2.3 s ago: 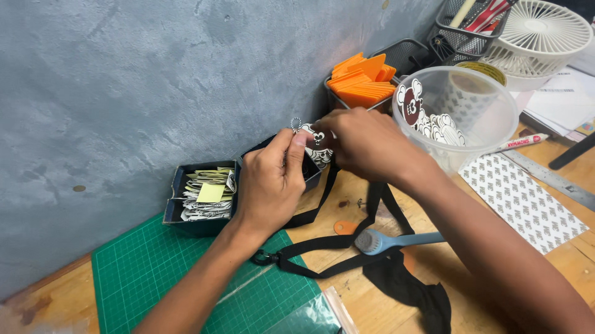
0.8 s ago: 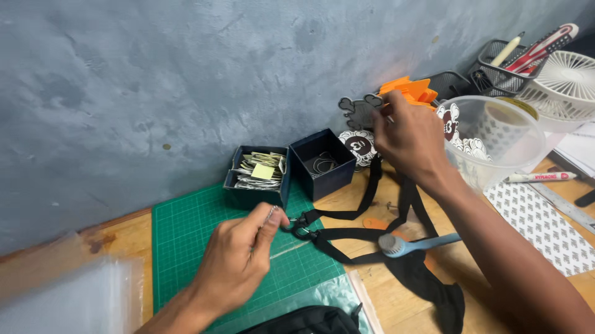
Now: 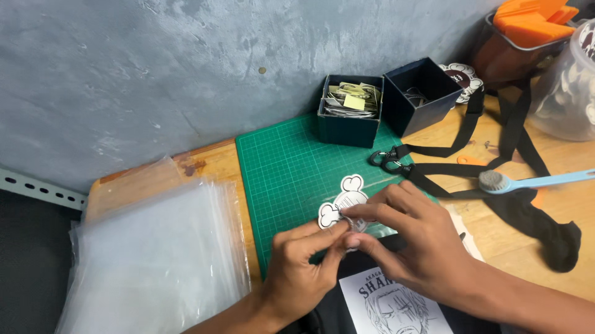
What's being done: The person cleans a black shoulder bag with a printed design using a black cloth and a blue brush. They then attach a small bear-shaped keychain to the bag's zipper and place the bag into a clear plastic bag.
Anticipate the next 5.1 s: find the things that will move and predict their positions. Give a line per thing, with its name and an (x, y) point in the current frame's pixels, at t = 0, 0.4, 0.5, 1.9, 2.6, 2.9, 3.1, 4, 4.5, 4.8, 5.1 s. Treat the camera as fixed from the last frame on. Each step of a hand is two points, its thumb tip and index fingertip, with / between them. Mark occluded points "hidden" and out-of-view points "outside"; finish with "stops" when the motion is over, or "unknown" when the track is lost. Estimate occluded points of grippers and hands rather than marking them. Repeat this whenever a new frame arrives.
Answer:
skull-and-crossbones keychain tag: (346, 206) (357, 215) (356, 207) (357, 215) (361, 211) (349, 208) (343, 209) (347, 228) (328, 244) (327, 242) (321, 240)
black-and-white keychain cord: (348, 222) (361, 225) hidden hidden hidden hidden hidden (375, 237) (374, 231) (360, 230) (355, 230)
left hand: (351, 236)/(353, 228) (349, 243)/(355, 209) (347, 236)/(350, 203) (355, 243)/(349, 238) (347, 237)/(345, 232) (349, 240)/(347, 233) (353, 245)/(352, 239) (359, 247)/(329, 198) (346, 238)/(332, 240) (343, 238)/(326, 240) (338, 234)/(328, 223)
right hand: (352, 231)/(348, 212) (371, 217)/(367, 215) (376, 222)/(373, 223) (366, 234)/(355, 238) (356, 234)/(355, 224) (351, 248)/(358, 227) (354, 243)/(359, 230) (368, 234)/(366, 234) (374, 233)/(373, 232) (371, 230)/(367, 224) (355, 257)/(354, 225)

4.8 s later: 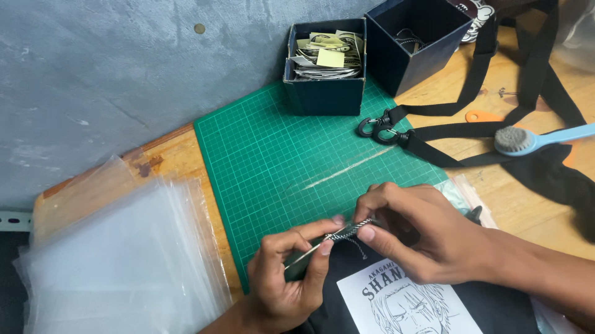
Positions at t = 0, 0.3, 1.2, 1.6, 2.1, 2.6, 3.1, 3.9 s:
skull-and-crossbones keychain tag: (307, 254) (300, 251) (305, 242) (302, 244) (300, 245) (299, 245) (298, 244) (305, 244)
black-and-white keychain cord: (350, 233) (343, 233) (347, 212) (350, 211) (349, 216) (352, 217) (348, 214) (351, 211)
left hand: (328, 246)/(306, 251) (322, 238)/(307, 228) (323, 233)/(319, 227) (321, 232)/(314, 222) (320, 230)/(314, 218) (317, 229)/(309, 216) (318, 228)/(311, 216) (324, 230)/(321, 224)
right hand: (363, 231)/(357, 222) (345, 267)/(340, 226) (376, 199)/(366, 196) (372, 208)/(370, 198) (375, 212)/(371, 202) (374, 214)/(368, 203) (376, 226)/(351, 197) (377, 195)/(374, 195)

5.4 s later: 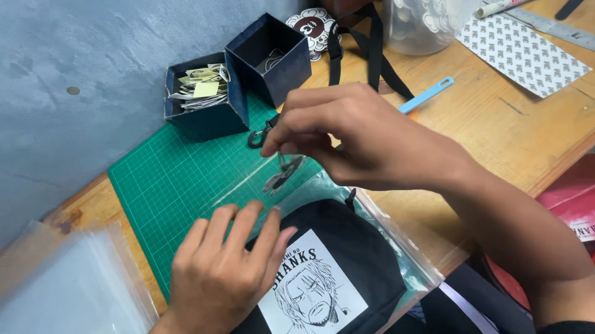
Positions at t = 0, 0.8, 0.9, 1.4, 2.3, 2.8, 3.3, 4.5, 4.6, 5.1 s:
skull-and-crossbones keychain tag: (284, 174) (356, 204) (354, 200) (406, 164) (398, 250) (394, 288) hidden hidden hidden hidden
black-and-white keychain cord: (281, 158) (363, 180) (360, 176) (427, 132) (359, 267) (344, 242) (333, 237) (328, 227) stops
left hand: (298, 228)/(276, 215) (362, 176)/(364, 171) (359, 174)/(359, 169) (351, 191)/(345, 157) (332, 254)/(310, 243) (330, 241)/(338, 223) (323, 230)/(320, 221) (321, 232)/(326, 219) stops
right hand: (281, 143)/(266, 152) (365, 201)/(376, 143) (364, 191)/(360, 153) (430, 138)/(418, 144) (370, 252)/(365, 257) (352, 241)/(355, 236) (344, 230)/(341, 230) (340, 222)/(342, 223) stops

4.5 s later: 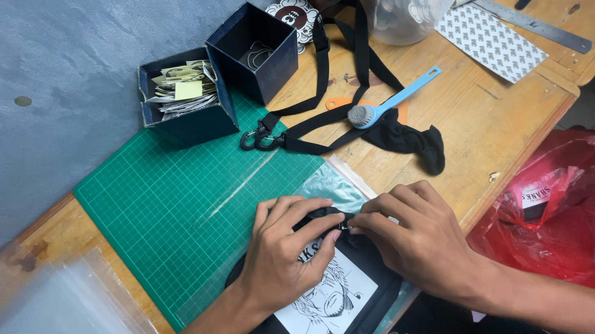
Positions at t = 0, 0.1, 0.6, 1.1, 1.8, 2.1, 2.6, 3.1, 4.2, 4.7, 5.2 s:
skull-and-crossbones keychain tag: hidden hidden hidden hidden hidden hidden hidden (391, 246) (361, 265) (302, 201) (336, 194)
black-and-white keychain cord: (345, 226) (344, 229) (343, 228) (345, 230) hidden hidden hidden (336, 217) (332, 209) (326, 202) (328, 210)
left hand: (338, 232)/(343, 218) (338, 232)/(343, 219) (338, 230)/(343, 218) (340, 231)/(345, 218) (343, 230)/(346, 221) (342, 230)/(347, 223) (338, 229)/(338, 226) (338, 228)/(328, 214) (326, 244)/(345, 228) (318, 200)/(317, 203) (327, 203)/(318, 196)
right hand: (356, 219)/(359, 221) (356, 219)/(356, 222) (353, 221)/(354, 222) (351, 223)/(362, 224) (355, 222)/(359, 226) (354, 222)/(361, 216) (346, 232)/(344, 211) (342, 223)/(347, 222) (337, 215)/(343, 220) (332, 209)/(336, 211) (351, 215)/(348, 212)

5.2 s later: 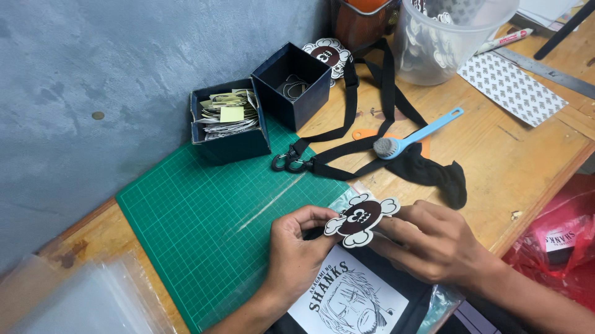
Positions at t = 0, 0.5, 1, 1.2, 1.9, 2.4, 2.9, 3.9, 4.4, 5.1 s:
skull-and-crossbones keychain tag: (361, 218) (367, 222) (377, 214) (362, 203) (349, 197) (380, 203) (369, 211) (381, 210) (384, 222) (382, 215)
black-and-white keychain cord: (353, 233) (355, 241) (357, 250) (357, 247) hidden hidden (362, 230) hidden hidden (368, 241)
left hand: (351, 226)/(342, 219) (354, 224)/(346, 218) (348, 222)/(335, 223) (346, 224)/(328, 222) (348, 229)/(333, 200) (356, 235)/(340, 222) (359, 237)/(351, 233) (359, 237)/(335, 248) (356, 237)/(357, 240) (362, 241)/(363, 236)
right hand: (376, 240)/(372, 237) (373, 238)/(370, 230) (380, 251)/(367, 243) (374, 251)/(367, 241) (365, 234)/(353, 214) (378, 239)/(365, 228) (366, 237)/(367, 230) (376, 240)/(369, 232) (369, 242)/(368, 236) (372, 244)/(365, 233)

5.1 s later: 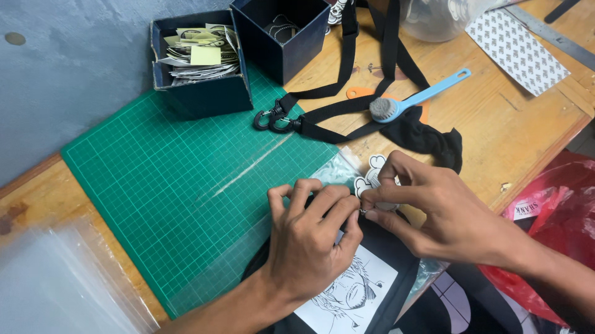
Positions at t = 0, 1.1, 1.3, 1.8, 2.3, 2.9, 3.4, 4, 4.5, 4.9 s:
black-and-white keychain cord: (363, 212) (365, 210) (368, 211) (367, 203) (367, 199) (370, 210) (371, 209) (373, 204) (374, 201) (374, 210)
left hand: (356, 212)/(358, 206) (358, 206)/(359, 208) (357, 208)/(360, 208) (357, 211)/(358, 208) (357, 211)/(357, 211) (361, 213)/(357, 212) (366, 216)/(366, 209) (367, 211)/(366, 206) (368, 212)/(369, 206) (369, 213)/(369, 212)
right hand: (367, 215)/(360, 202) (373, 214)/(364, 208) (375, 215)/(365, 209) (375, 210)/(370, 188) (383, 203)/(365, 203) (376, 209)/(381, 202) (379, 206)/(383, 206) (375, 212)/(379, 205) (375, 206)/(385, 205) (386, 203)/(393, 205)

